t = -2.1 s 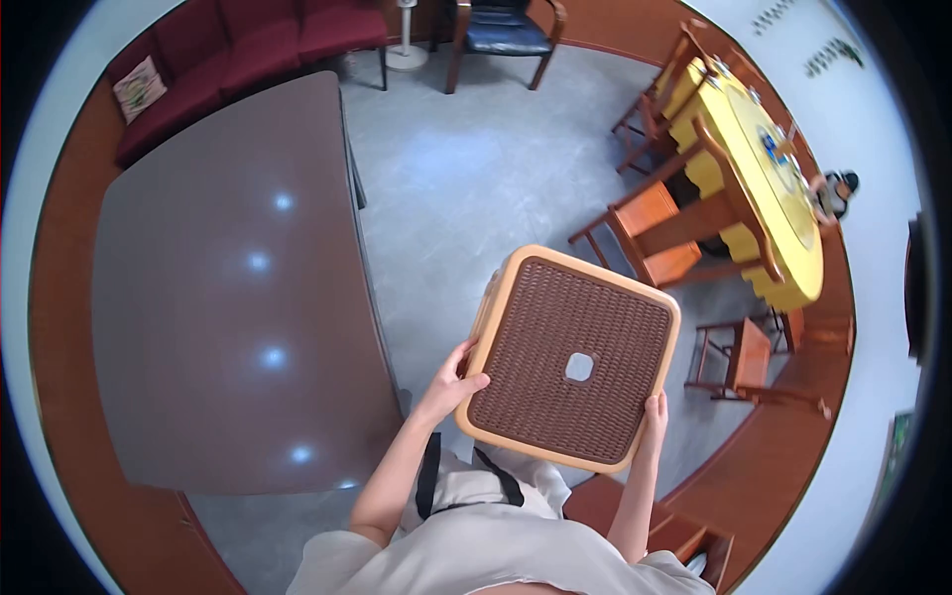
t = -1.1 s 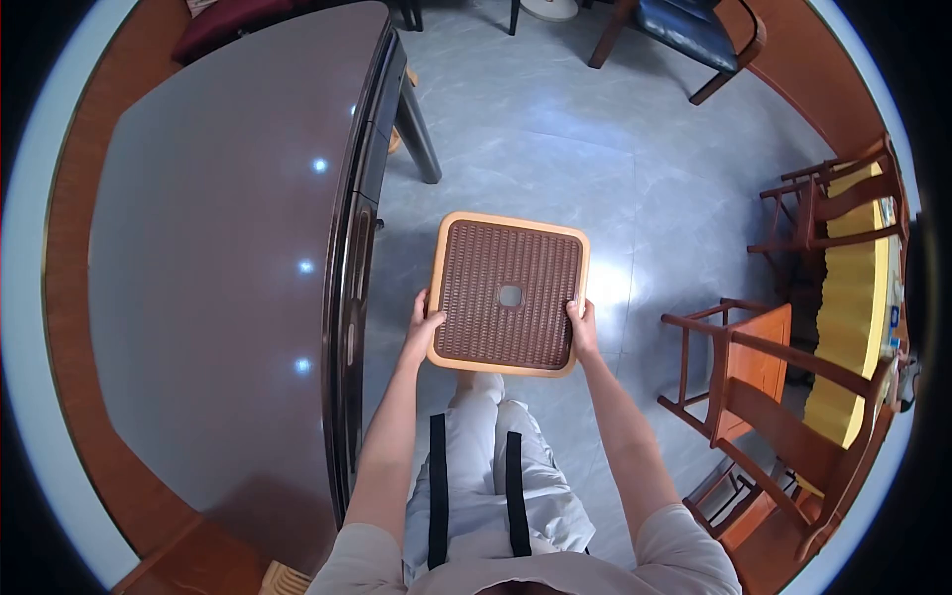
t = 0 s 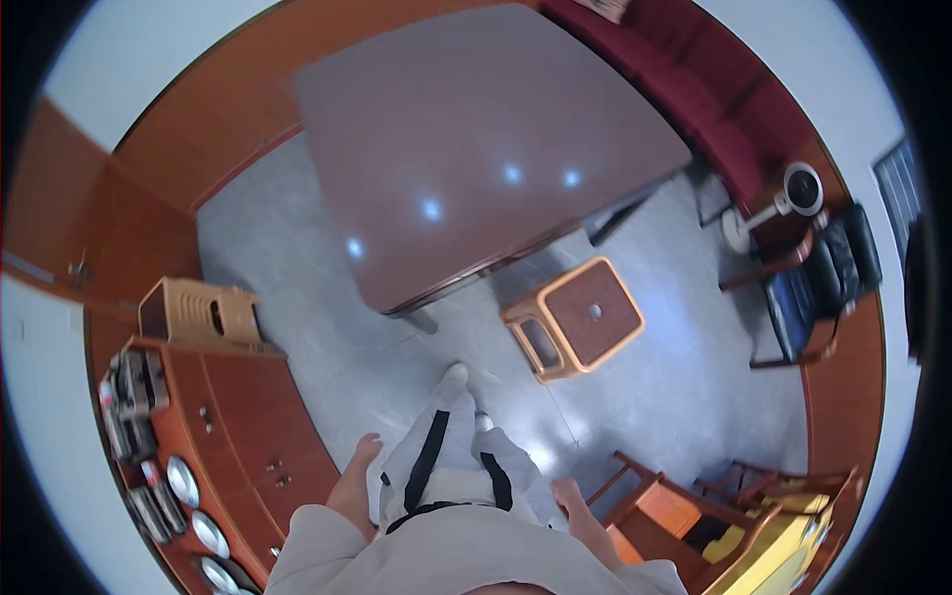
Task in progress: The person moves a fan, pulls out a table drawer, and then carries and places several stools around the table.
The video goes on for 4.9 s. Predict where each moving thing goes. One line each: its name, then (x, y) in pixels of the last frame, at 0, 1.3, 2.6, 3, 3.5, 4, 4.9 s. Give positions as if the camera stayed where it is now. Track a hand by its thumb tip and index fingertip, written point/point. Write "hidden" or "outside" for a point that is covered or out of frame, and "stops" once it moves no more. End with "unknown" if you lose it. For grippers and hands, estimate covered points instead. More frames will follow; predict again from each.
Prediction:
tan plastic stool with brown seat: (181, 312) (181, 312) (173, 322) (126, 291) (119, 216) (170, 178) (300, 237)
left hand: (382, 442)/(380, 435) (195, 308)/(200, 312) (146, 342)/(149, 352) (94, 287)/(97, 303) (113, 162)/(114, 183) (177, 103)/(187, 113) (279, 191)/(291, 192)
right hand: (550, 486)/(552, 486) (242, 195)/(249, 201) (140, 294)/(152, 293) (105, 245)/(114, 252) (94, 182)/(100, 194) (124, 167)/(133, 182) (280, 247)/(290, 258)

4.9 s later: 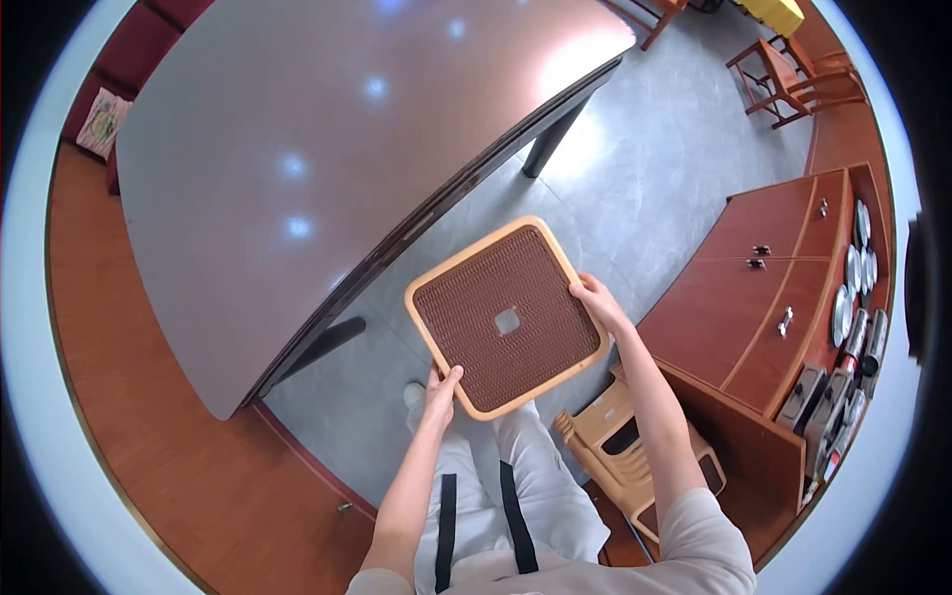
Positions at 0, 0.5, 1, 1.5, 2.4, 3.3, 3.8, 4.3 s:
tan plastic stool with brown seat: (507, 318) (498, 297) (492, 280) stops
left hand: (458, 367)/(447, 354) (471, 339)/(453, 331) (411, 443)/(426, 427) unknown
right hand: (572, 287)/(573, 278) (537, 260)/(547, 247) (568, 390)/(575, 381) (480, 476)/(492, 463) (526, 498)/(535, 480) (687, 399)/(686, 383) (763, 209)/(758, 205) (761, 89)/(757, 88)

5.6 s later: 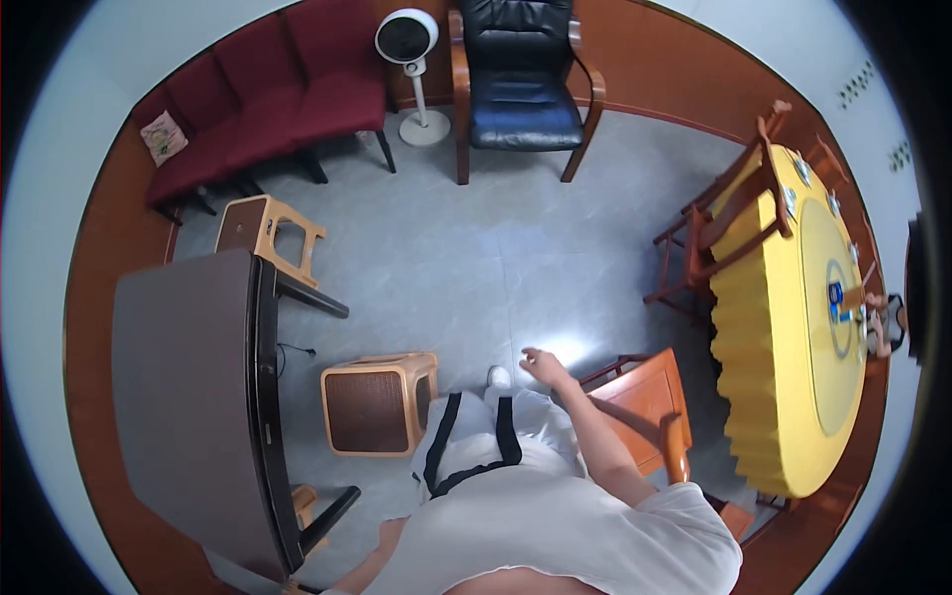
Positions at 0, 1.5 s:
left hand: (415, 526)/(410, 522) (367, 125)/(361, 129)
right hand: (521, 364)/(525, 352) (442, 101)/(446, 103)

